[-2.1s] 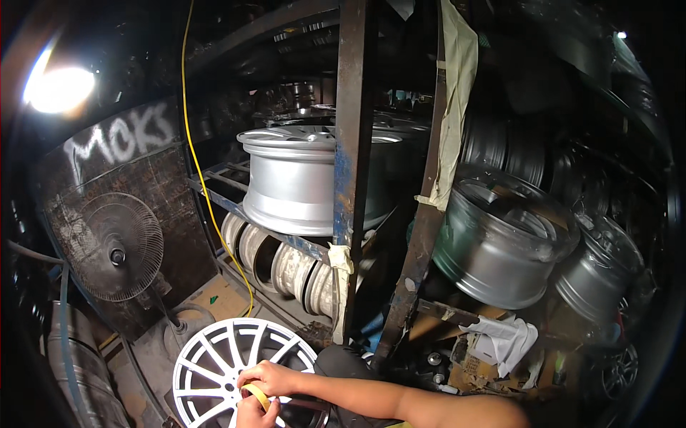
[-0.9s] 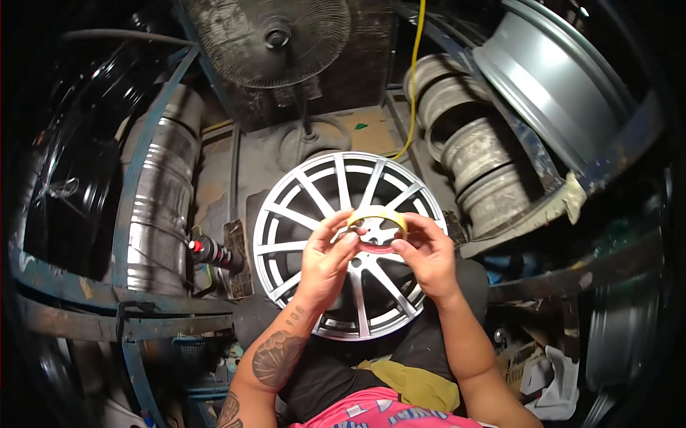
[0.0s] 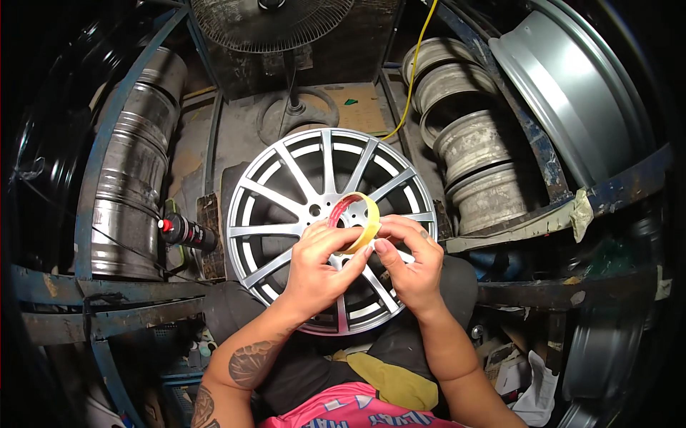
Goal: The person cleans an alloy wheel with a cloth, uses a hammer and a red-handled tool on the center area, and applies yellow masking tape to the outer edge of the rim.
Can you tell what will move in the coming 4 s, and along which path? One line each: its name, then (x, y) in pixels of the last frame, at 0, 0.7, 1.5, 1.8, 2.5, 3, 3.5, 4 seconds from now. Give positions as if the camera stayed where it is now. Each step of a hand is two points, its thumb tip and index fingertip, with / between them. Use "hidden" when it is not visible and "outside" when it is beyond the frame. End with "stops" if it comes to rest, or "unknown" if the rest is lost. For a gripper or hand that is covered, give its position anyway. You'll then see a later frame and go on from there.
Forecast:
yellow masking tape roll: (354, 223) (357, 221) (262, 235) (269, 266) (223, 270) (228, 281) (236, 282) (260, 295)
left hand: (365, 252)/(362, 234) (376, 246)/(373, 235) (281, 245)/(276, 231) (290, 282)/(286, 259) (249, 288)/(237, 272) (237, 283)/(233, 271) (238, 278)/(230, 256) (274, 304)/(264, 269)
right hand: (374, 243)/(380, 228) (387, 240)/(390, 234) (375, 254)/(363, 249) (323, 284)/(317, 277) (295, 306)/(290, 301) (306, 295)/(307, 288) (292, 300)/(287, 289) (285, 313)/(287, 309)

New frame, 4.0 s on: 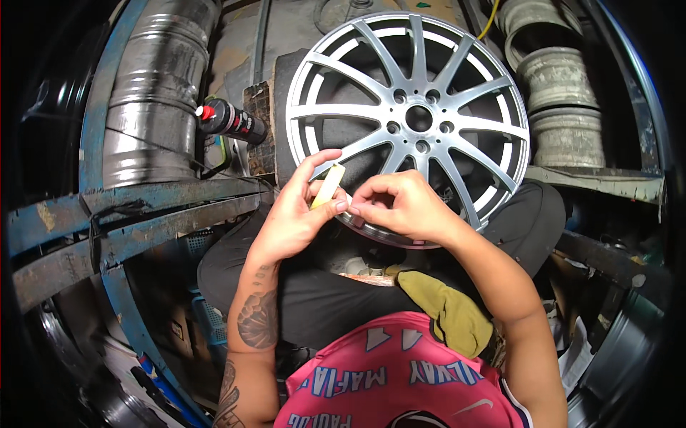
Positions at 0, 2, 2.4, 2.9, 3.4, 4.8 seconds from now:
yellow masking tape roll: (328, 188) hidden hidden hidden (282, 159) hidden
left hand: (346, 201)/(336, 155) (299, 175)/(304, 148) (313, 176)/(311, 148) (279, 163)/(280, 144) (288, 156)/(281, 137) (297, 176)/(304, 153)
right hand: (358, 212)/(359, 208) (323, 143)/(321, 139) (324, 144)/(320, 139) (312, 136)/(323, 136) (305, 144)/(324, 143) (305, 148)/(319, 153)

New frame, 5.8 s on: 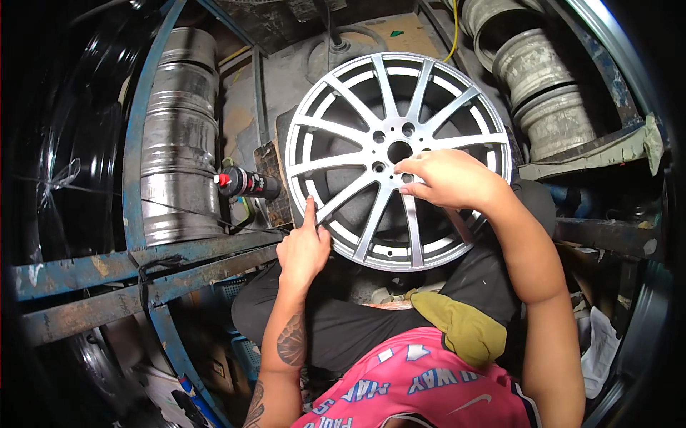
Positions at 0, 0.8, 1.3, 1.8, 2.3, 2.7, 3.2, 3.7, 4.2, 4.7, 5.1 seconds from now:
yellow masking tape roll: hidden hidden (326, 255) hidden hidden hidden hidden (311, 259) (339, 274) (278, 287) (240, 315)
left hand: (322, 231)/(307, 201) (318, 232)/(296, 199) (317, 238)/(314, 221) (295, 229)/(297, 213) (300, 240)/(287, 199) (315, 266)/(300, 226) (306, 239)/(293, 201) (308, 237)/(294, 203) (341, 283)/(332, 242) (266, 280)/(250, 258) (242, 320)/(229, 296)
right hand: (408, 188)/(405, 172) (410, 206)/(409, 188) (414, 205)/(412, 184) (410, 209)/(407, 187) (406, 212)/(403, 192) (407, 218)/(407, 197) (407, 219)/(408, 199) (405, 220)/(407, 202) (399, 267)/(392, 257) (374, 237)/(365, 237) (389, 270)/(389, 251)

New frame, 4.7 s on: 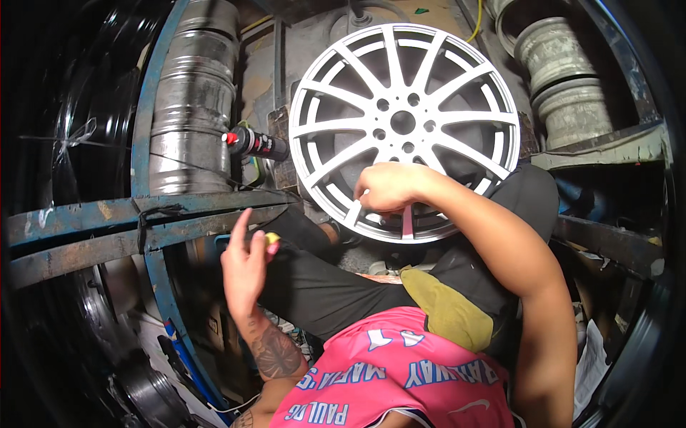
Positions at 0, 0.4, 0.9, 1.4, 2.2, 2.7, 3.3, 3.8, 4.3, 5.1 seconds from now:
yellow masking tape roll: (270, 241) (234, 266) (269, 323) (267, 317) hidden hidden hidden hidden hidden hidden
left hand: (259, 232)/(248, 210) (236, 271)/(227, 247) (265, 315)/(262, 301) (240, 312)/(229, 314) (290, 166)/(311, 147) (305, 164)/(308, 159) (325, 160)/(323, 158) (342, 168)/(339, 166) (344, 156)/(340, 156) (352, 137)/(348, 119)
right hand: (370, 202)/(363, 202) (384, 239)/(387, 221) (376, 232)/(384, 218) (369, 247)/(375, 224) (384, 239)/(381, 233) (389, 237)/(379, 225) (398, 233)/(382, 211) (389, 230)/(380, 208) (385, 225)/(380, 214) (398, 227)/(384, 209)

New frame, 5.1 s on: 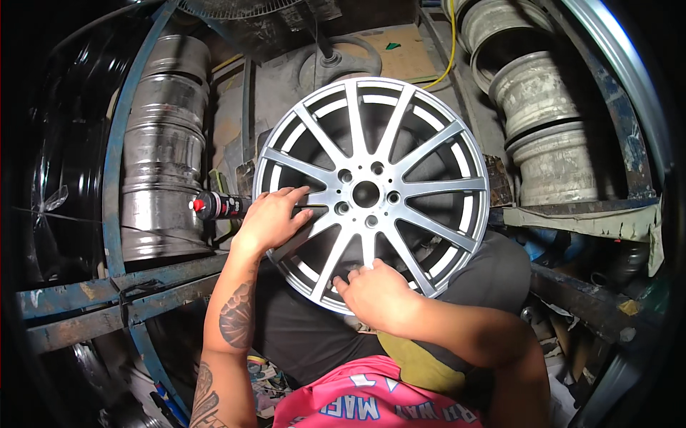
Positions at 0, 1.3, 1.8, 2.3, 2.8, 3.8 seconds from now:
silver multi-spoke alloy wheel: (366, 194) (356, 194) (350, 192) (350, 192) (357, 193) (362, 193)
left hand: (309, 211)/(304, 189) (282, 178)/(280, 153) (286, 123)/(303, 111) (302, 144)/(316, 133) (316, 179)/(316, 182) (373, 263)/(360, 256)
right hand: (360, 300)/(345, 281) (336, 285)/(336, 281) (328, 265)/(325, 256) (319, 263)/(318, 255) (325, 269)/(324, 261) (329, 338)/(335, 324)

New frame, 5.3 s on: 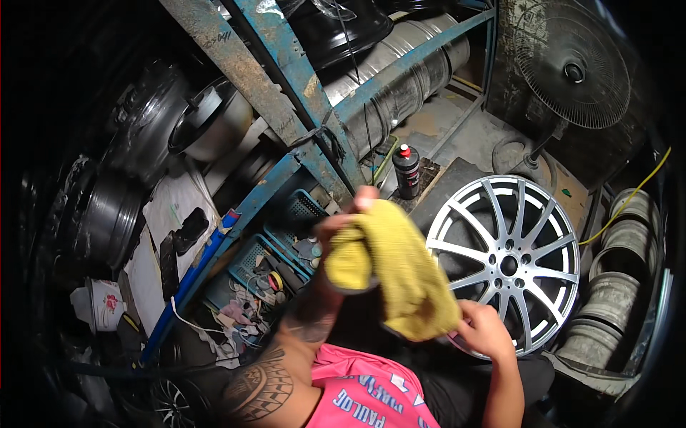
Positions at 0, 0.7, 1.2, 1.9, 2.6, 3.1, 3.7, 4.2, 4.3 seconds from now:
yellow microfiber cloth: (394, 267) (273, 191) (273, 200) stops
left hand: (350, 219)/(367, 202) (274, 170)/(244, 146) (480, 183)/(486, 182) (475, 235)/(479, 227) (479, 248)/(489, 245) (475, 242)/(491, 236) (486, 261)/(492, 255) (481, 284)/(482, 280) (475, 285)/(478, 280)
right hand: (450, 321)/(451, 311) (455, 328)/(459, 315) (515, 281)/(520, 280) (522, 287)/(529, 295) (521, 284)/(535, 294) (509, 292)/(517, 299) (469, 335)/(473, 326) (483, 313)/(484, 316) (475, 323)/(483, 323)

